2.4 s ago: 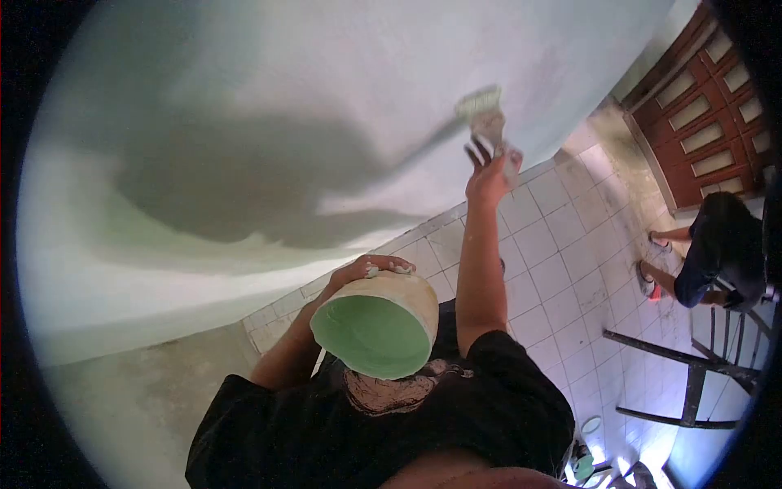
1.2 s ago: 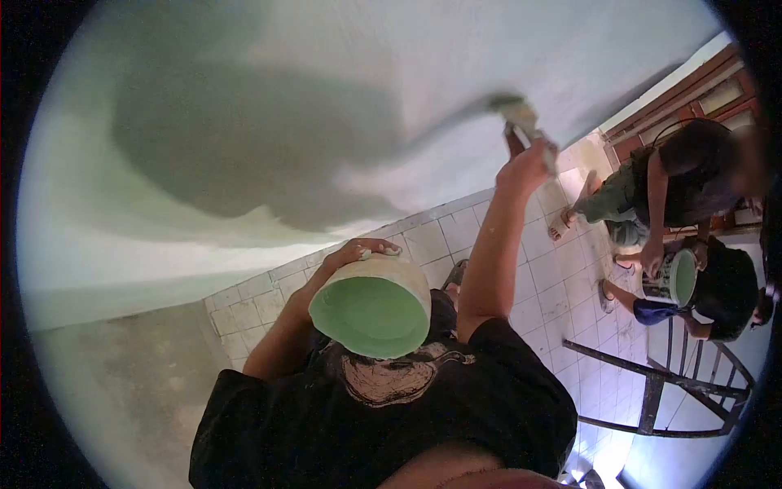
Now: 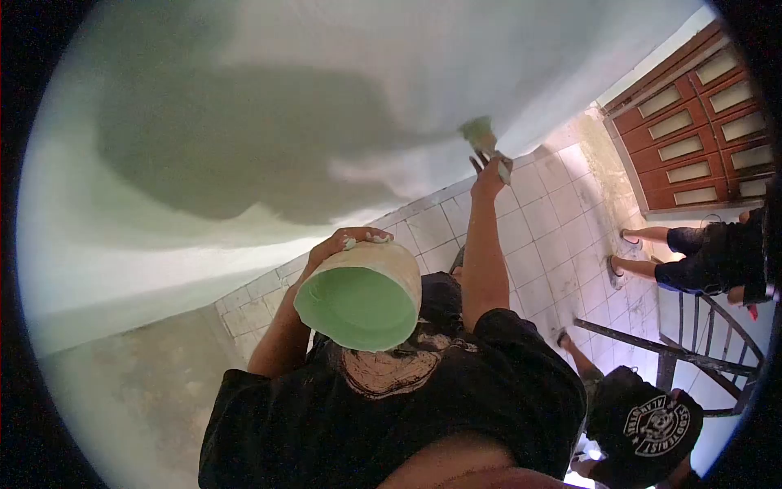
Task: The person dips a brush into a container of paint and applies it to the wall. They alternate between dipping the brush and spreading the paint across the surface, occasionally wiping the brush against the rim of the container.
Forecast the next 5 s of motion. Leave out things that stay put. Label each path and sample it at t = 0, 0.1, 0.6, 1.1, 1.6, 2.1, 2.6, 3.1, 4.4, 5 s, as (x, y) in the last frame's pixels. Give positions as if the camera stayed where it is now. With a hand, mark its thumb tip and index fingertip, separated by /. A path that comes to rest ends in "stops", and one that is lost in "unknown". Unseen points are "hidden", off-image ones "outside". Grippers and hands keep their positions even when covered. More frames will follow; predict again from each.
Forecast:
cream plastic paint container: (360, 296) (370, 290) (372, 288) (377, 290) (383, 285) (410, 275) (395, 273) (408, 275) (409, 285) (383, 284)
wide paintbrush: (486, 145) (489, 159) (521, 91) (522, 99) (483, 151) (516, 112) (495, 123) (471, 137) (530, 83) (482, 140)
left hand: (341, 246)/(367, 240) (351, 246)/(377, 242) (359, 250)/(375, 231) (361, 245)/(386, 234) (361, 236)/(394, 235) (392, 232)/(413, 223) (373, 219)/(407, 228) (391, 253)/(422, 231) (391, 259)/(406, 236) (367, 238)/(395, 242)
right hand: (498, 153)/(501, 153) (497, 159)/(499, 159) (537, 117)/(539, 115) (534, 106)/(535, 108) (495, 157)/(498, 158) (523, 138)/(527, 139) (501, 123)/(503, 126) (478, 154)/(483, 153) (538, 105)/(543, 105) (493, 143)/(493, 143)

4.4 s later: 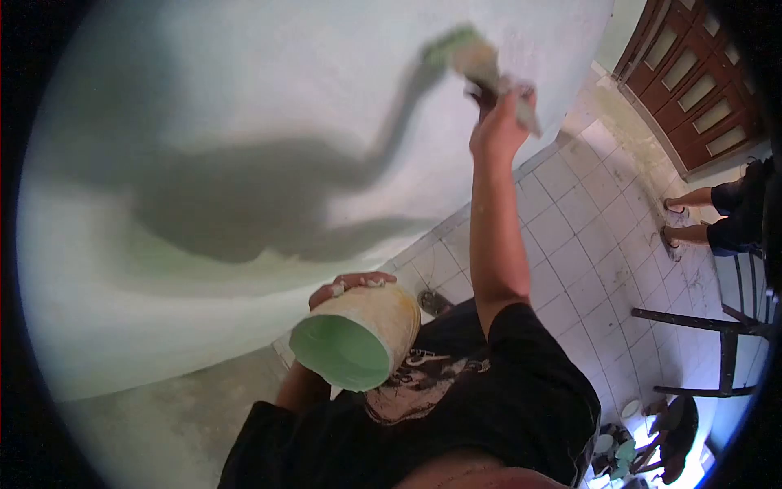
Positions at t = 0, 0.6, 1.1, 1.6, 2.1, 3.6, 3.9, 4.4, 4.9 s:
cream plastic paint container: (356, 335) (355, 329) (347, 336) (331, 349) (326, 352) (452, 427) outside outside (488, 474)
wide paintbrush: (481, 68) (473, 146) (456, 87) (468, 25) (472, 155) (591, 299) (573, 327) (567, 340) (552, 285)
left hand: (337, 310)/(342, 287) (332, 286)/(360, 286) (329, 298)/(344, 283) (329, 357)/(316, 299) (299, 317)/(317, 304) (467, 450)/(457, 422) outside/(447, 481) outside/(486, 485) outside/(485, 453)
right hand: (500, 91)/(506, 88) (486, 146)/(486, 146) (483, 105)/(489, 99) (497, 33)/(497, 30) (484, 153)/(490, 153) (601, 299)/(599, 298) (588, 325)/(585, 321) (585, 336)/(577, 332) (573, 281)/(566, 275)

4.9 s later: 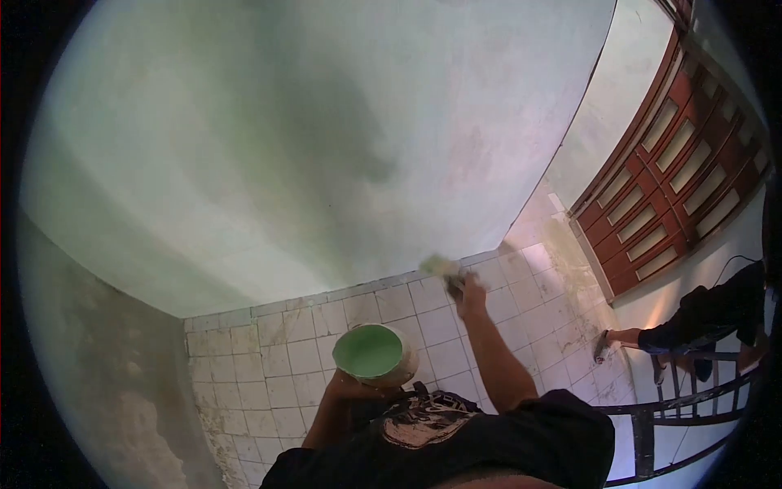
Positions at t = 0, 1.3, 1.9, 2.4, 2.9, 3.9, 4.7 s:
cream plastic paint container: (375, 355) (288, 224) (291, 227) (292, 231) (289, 245) (425, 370) (417, 380)
wide paintbrush: (451, 271) (450, 119) (419, 155) (413, 208) (427, 95) (468, 337) (473, 315)
left hand: (390, 393)/(378, 326) (285, 212)/(299, 205) (286, 231)/(303, 205) (287, 260)/(296, 207) (288, 280)/(292, 221) (438, 406)/(429, 353) (429, 413)/(400, 356)
right hand: (466, 270)/(463, 269) (456, 134)/(459, 133) (426, 157)/(427, 158) (418, 201)/(420, 203) (441, 108)/(442, 107) (476, 331)/(473, 330) (502, 312)/(495, 307)

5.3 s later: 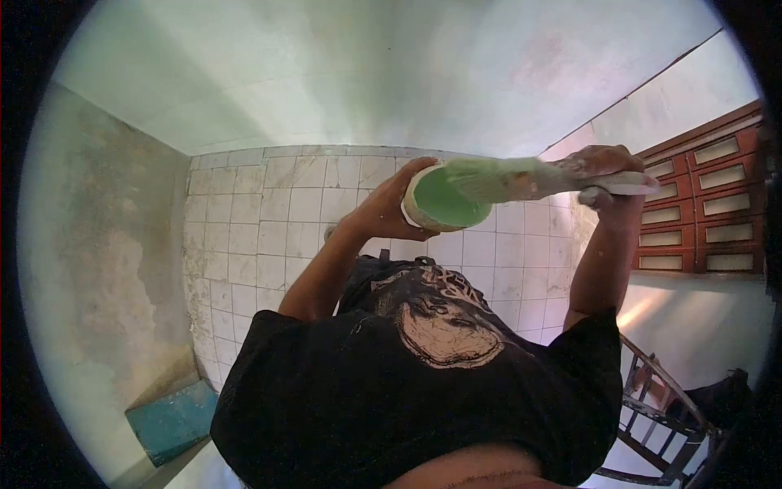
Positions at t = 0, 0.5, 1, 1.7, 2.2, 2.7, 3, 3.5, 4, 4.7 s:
cream plastic paint container: (445, 199) (448, 209) (453, 207) (456, 206) (457, 209) (471, 204) (477, 203) (478, 207) (471, 224) (463, 225)
wide paintbrush: (533, 181) (476, 192) (480, 192) (487, 203) (497, 216) (521, 213) (549, 210) (550, 207) (516, 242) (514, 241)
left hand: (432, 235)/(433, 160) (435, 241)/(440, 173) (439, 240)/(448, 172) (443, 242)/(452, 170) (446, 243)/(451, 174) (456, 242)/(462, 166) (461, 241)/(470, 163) (461, 246)/(472, 166) (450, 262)/(472, 183) (449, 265)/(458, 187)
right hand: (593, 194)/(594, 158) (493, 212)/(477, 185) (490, 214)/(478, 189) (507, 223)/(492, 203) (512, 241)/(501, 225) (547, 248)/(550, 231) (571, 243)/(579, 224) (579, 240)/(591, 228) (544, 276)/(543, 256) (542, 270)/(545, 256)

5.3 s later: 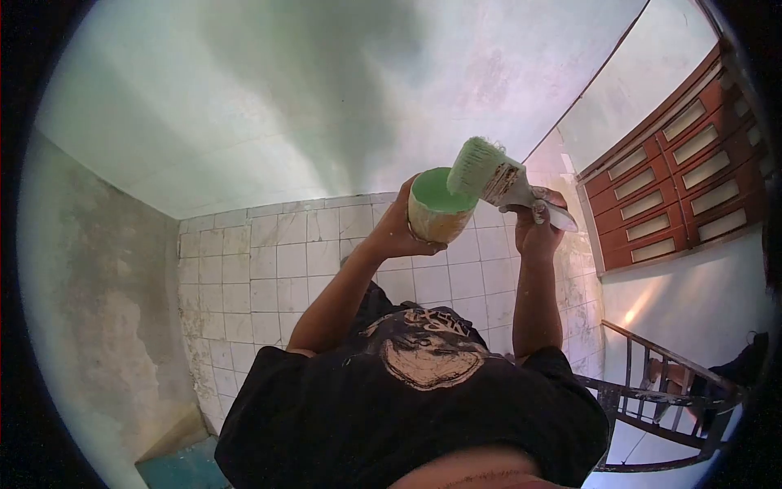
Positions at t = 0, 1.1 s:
cream plastic paint container: (441, 205) (411, 86)
wide paintbrush: (505, 183) (473, 91)
left hand: (444, 249)/(431, 174) (407, 110)/(410, 70)
right hand: (535, 205)/(541, 193) (489, 103)/(489, 104)

